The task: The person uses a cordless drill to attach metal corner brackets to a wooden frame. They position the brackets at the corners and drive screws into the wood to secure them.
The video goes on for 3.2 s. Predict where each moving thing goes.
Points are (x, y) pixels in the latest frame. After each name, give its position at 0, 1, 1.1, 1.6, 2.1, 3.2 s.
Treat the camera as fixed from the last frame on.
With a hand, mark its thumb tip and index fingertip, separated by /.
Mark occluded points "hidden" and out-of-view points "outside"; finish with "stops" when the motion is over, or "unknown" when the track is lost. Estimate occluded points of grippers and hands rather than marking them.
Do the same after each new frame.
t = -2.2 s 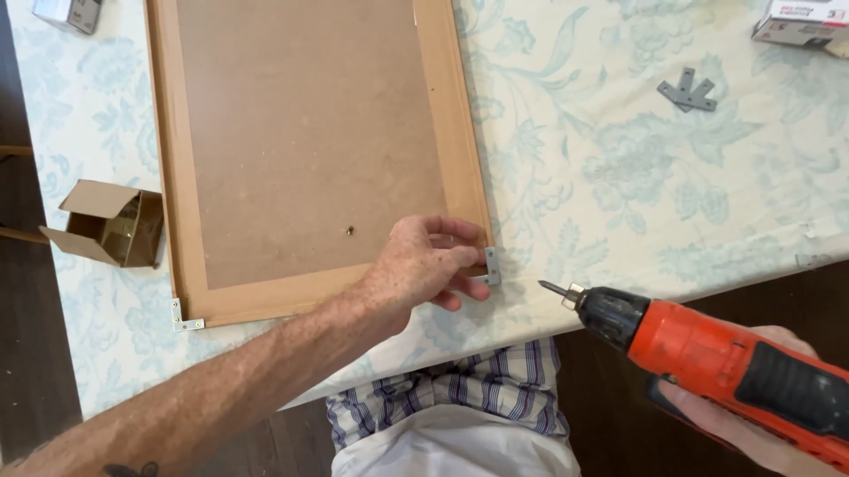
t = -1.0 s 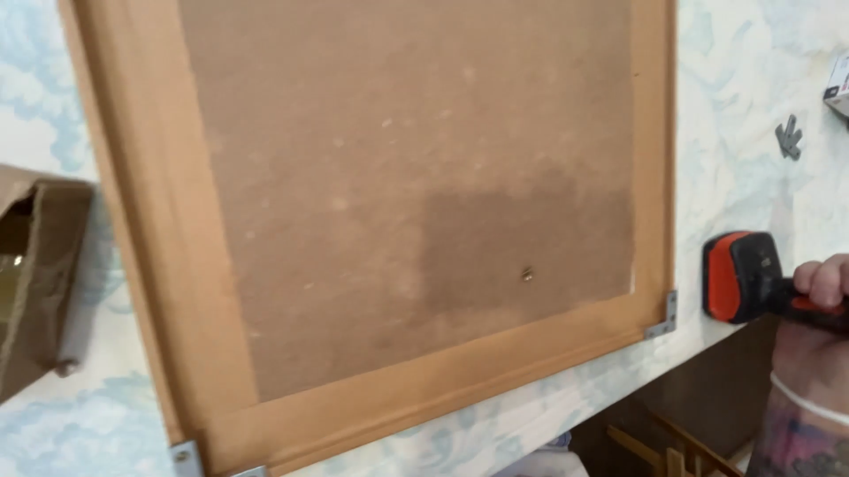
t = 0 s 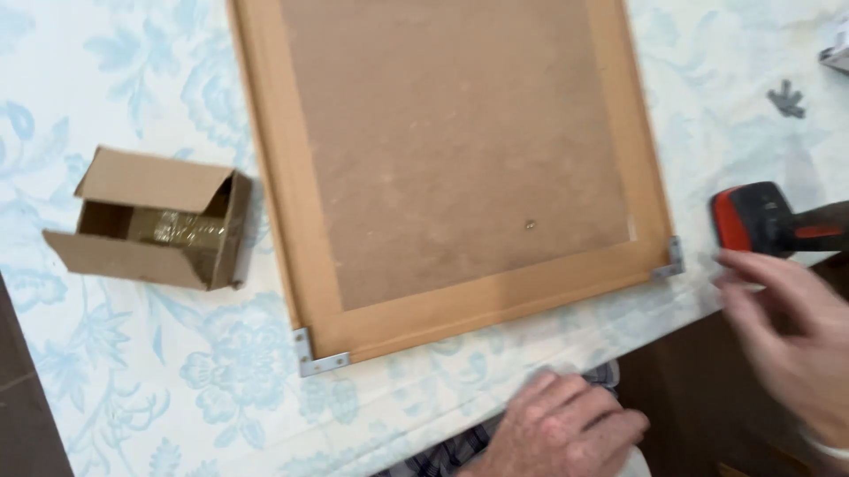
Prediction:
metal corner bracket: (673, 261) (686, 260) (696, 262) (705, 270) stops
left hand: (623, 421)/(643, 425) (667, 278)/(666, 267) (670, 284)/(674, 266) (510, 266)/(503, 257) (521, 238)/(514, 213) (484, 232)/(489, 228)
right hand: (737, 274)/(734, 244) (690, 284)/(701, 241) (695, 291)/(703, 248) (750, 323)/(753, 314) (755, 332)/(758, 317) (780, 324)/(791, 337)

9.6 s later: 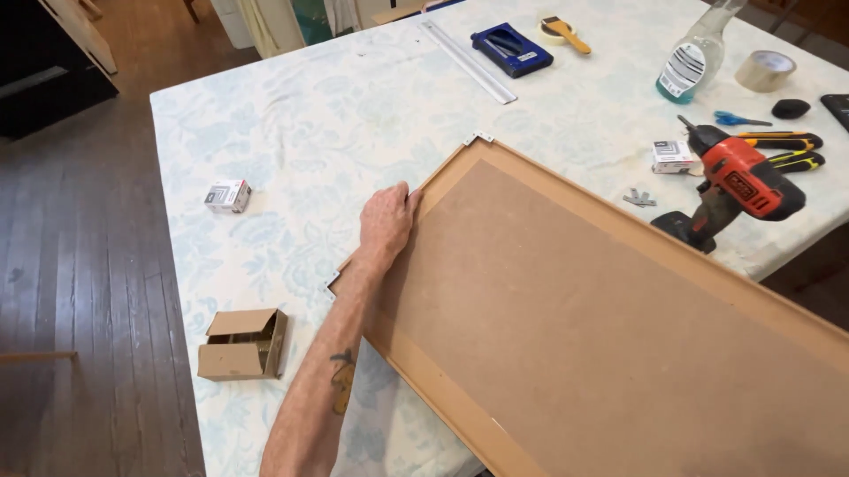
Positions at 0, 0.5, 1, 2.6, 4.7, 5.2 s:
wooden picture frame: (584, 338) (553, 308) (445, 255) hidden (469, 212) (469, 212)
left hand: (420, 190)/(402, 206) (420, 171)/(405, 178) (462, 295)/(442, 293) unknown

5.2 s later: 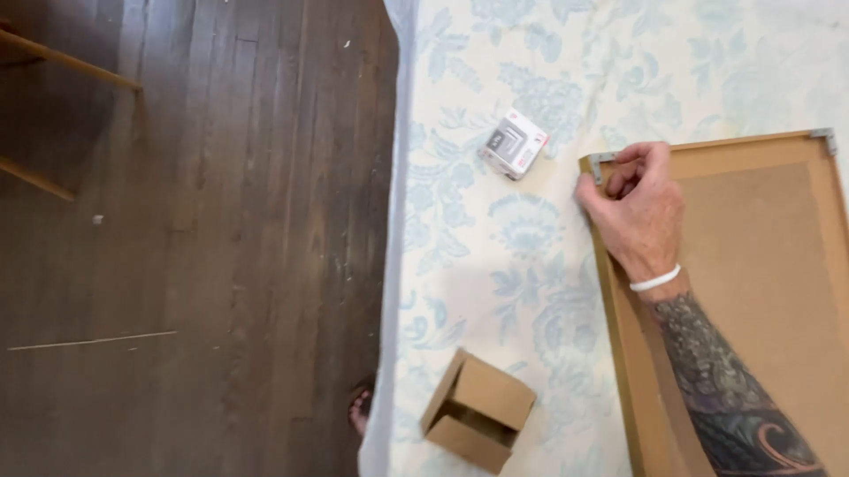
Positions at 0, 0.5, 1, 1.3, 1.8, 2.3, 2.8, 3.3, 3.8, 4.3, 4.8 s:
wooden picture frame: (743, 318) (743, 318) (744, 297) (736, 289) (716, 263) (713, 232) (713, 232) (712, 230) (710, 240) (691, 290) (724, 270)
right hand: (582, 184)/(614, 162) (578, 162)/(610, 156) (580, 181)/(611, 179) (582, 195)/(615, 183) (585, 194)/(615, 187) (603, 207)/(626, 189) (593, 197)/(628, 178) (589, 184)/(619, 177) (593, 194)/(623, 181) (596, 196)/(617, 180) (581, 158)/(610, 159)

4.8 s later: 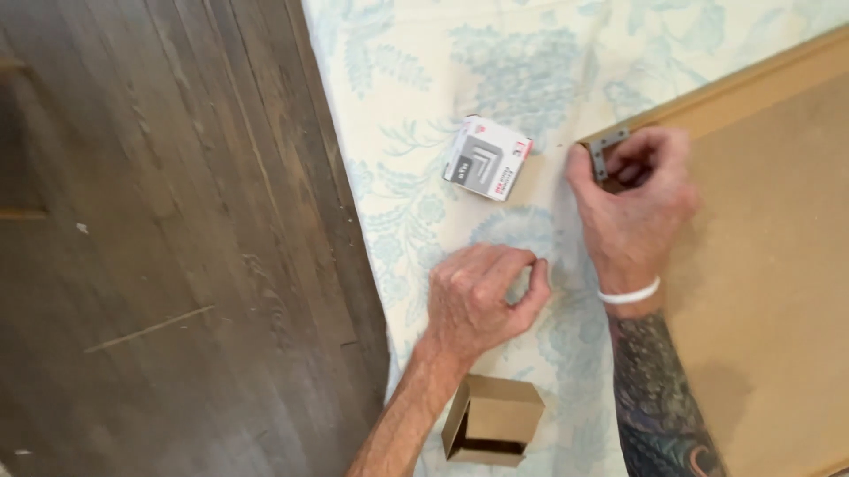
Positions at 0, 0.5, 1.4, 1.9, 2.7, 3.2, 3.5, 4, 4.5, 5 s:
wooden picture frame: (756, 285) outside (733, 285) outside (766, 282) (773, 284) (759, 228) (764, 220) (759, 227) (757, 229)
right hand: (583, 146)/(621, 154) (700, 381)/(724, 351) outside outside (847, 381)/outside outside outside outside outside outside

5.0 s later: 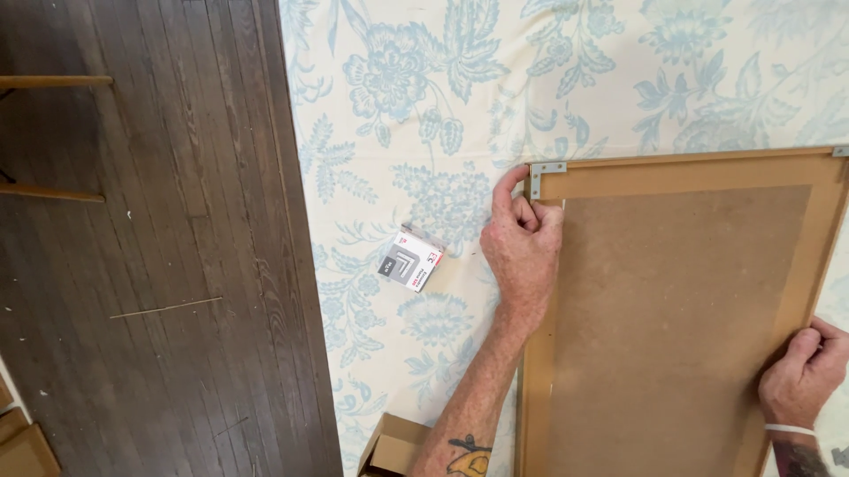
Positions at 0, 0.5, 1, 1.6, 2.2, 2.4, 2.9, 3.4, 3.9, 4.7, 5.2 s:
wooden picture frame: (670, 331) (667, 330) (668, 330) (600, 331) (590, 326) (588, 323) (593, 308) (597, 310) (599, 315) (610, 290) (623, 330)
left hand: (542, 215)/(532, 175) (538, 218)/(535, 176) (531, 215)/(525, 168) (528, 202)/(508, 158) (510, 198)/(500, 157) (512, 199)/(502, 158) (531, 202)/(516, 158) (534, 201)/(517, 157) (534, 202)/(535, 151) (550, 140)/(528, 95) (564, 265)/(549, 239)
right hand: (816, 333)/(810, 323) (816, 334)/(808, 324) (817, 333)/(810, 324) (838, 235)/(848, 191) (834, 203)/outside (839, 204)/outside (848, 197)/outside outside outside outside outside/(845, 237)

